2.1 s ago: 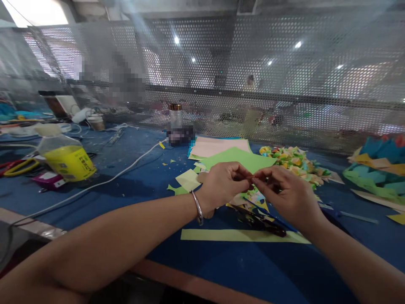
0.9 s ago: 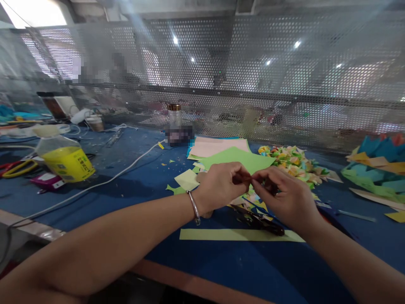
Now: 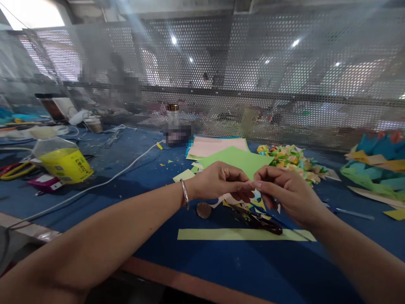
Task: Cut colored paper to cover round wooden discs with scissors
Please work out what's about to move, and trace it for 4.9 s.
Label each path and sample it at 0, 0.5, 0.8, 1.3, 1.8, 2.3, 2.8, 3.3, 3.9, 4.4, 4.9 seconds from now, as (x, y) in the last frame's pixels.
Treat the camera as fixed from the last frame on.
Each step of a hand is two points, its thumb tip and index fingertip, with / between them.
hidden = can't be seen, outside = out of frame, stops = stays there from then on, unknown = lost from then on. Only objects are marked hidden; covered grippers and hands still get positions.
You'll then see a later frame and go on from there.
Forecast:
left hand: (259, 191)/(254, 195) (241, 185)/(241, 186) (235, 191)/(238, 186) (243, 185)/(246, 185) (249, 182)/(243, 175) (245, 181)/(238, 174) (245, 181)/(238, 174) (247, 179)/(238, 174) (246, 180)/(239, 175) (250, 182)/(241, 173) (248, 184)/(242, 172)
right hand: (248, 184)/(256, 189) (254, 174)/(267, 181) (254, 174)/(265, 181) (254, 181)/(258, 188) (254, 182)/(257, 189) (254, 184)/(253, 188) (254, 184)/(253, 187) (253, 184)/(253, 187) (254, 185)/(253, 187) (256, 186)/(257, 190) (255, 185)/(258, 189)

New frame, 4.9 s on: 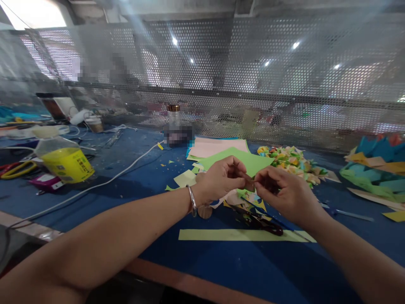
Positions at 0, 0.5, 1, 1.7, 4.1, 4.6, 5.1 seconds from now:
small green paper craft piece: (250, 181) (251, 180) (249, 179) (248, 178) (255, 181) (261, 186) (268, 194)
left hand: (249, 185)/(243, 173) (250, 183)/(242, 168) (248, 182)/(239, 168) (246, 180)/(240, 169) (254, 186)/(253, 177) (269, 196)/(252, 182) (269, 204)/(255, 192)
right hand: (256, 185)/(259, 190) (253, 181)/(253, 185) (252, 180)/(248, 183) (251, 181)/(251, 186) unknown

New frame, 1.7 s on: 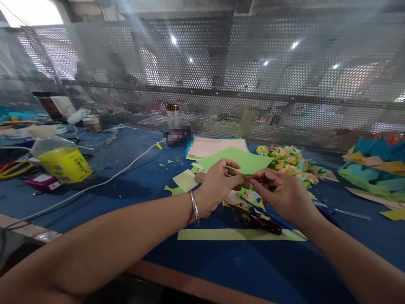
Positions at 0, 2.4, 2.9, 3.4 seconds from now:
small green paper craft piece: (247, 178) (254, 181) (260, 185) (266, 194)
left hand: (245, 180)/(239, 169) (253, 186)/(252, 177) (268, 195)/(251, 181) (268, 203)/(254, 192)

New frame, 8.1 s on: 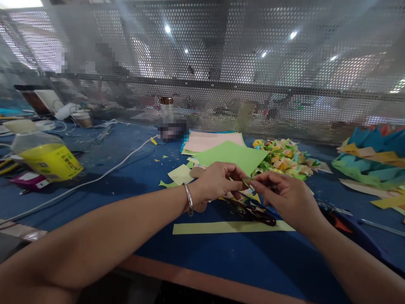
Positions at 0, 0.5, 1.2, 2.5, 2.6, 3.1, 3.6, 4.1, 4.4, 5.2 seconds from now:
left hand: (250, 189)/(245, 183) (242, 186)/(241, 184) (250, 183)/(245, 181) (258, 179)/(243, 180) (259, 181)/(244, 179) (256, 179)/(250, 184) (251, 182)/(251, 180) (247, 182)/(246, 178) (246, 184)/(245, 179) (245, 187)/(246, 185)

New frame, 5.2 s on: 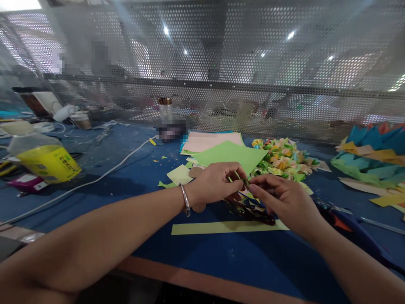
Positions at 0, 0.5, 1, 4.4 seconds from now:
small green paper craft piece: (246, 183) (248, 183) (249, 184) (243, 200)
dark blue glue gun with orange trigger: (345, 222) (345, 222) (345, 222) (303, 223)
left hand: (243, 187)/(244, 185) (246, 185)/(246, 185) (246, 192)/(245, 188) (238, 197)/(235, 200)
right hand: (248, 187)/(247, 189) (250, 185)/(247, 191) (252, 187)/(251, 194) (296, 245)/(285, 237)

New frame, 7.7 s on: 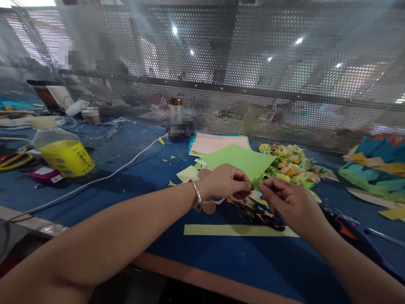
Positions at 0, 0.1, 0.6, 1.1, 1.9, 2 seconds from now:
small green paper craft piece: (256, 183) (256, 183) (241, 198) (242, 187) hidden hidden
dark-handled scissors: (264, 219) (264, 219) (264, 219) (261, 214) (264, 207) (268, 196)
left hand: (253, 188)/(251, 193) (252, 188)/(250, 194) (235, 203)/(227, 205) (232, 190)/(231, 192) (245, 176)/(245, 176) (244, 172)/(244, 170)
right hand: (257, 186)/(262, 198) (257, 187)/(261, 199) (255, 198)/(259, 208) (258, 213)/(259, 217) (265, 203)/(270, 208) (269, 196)/(273, 201)

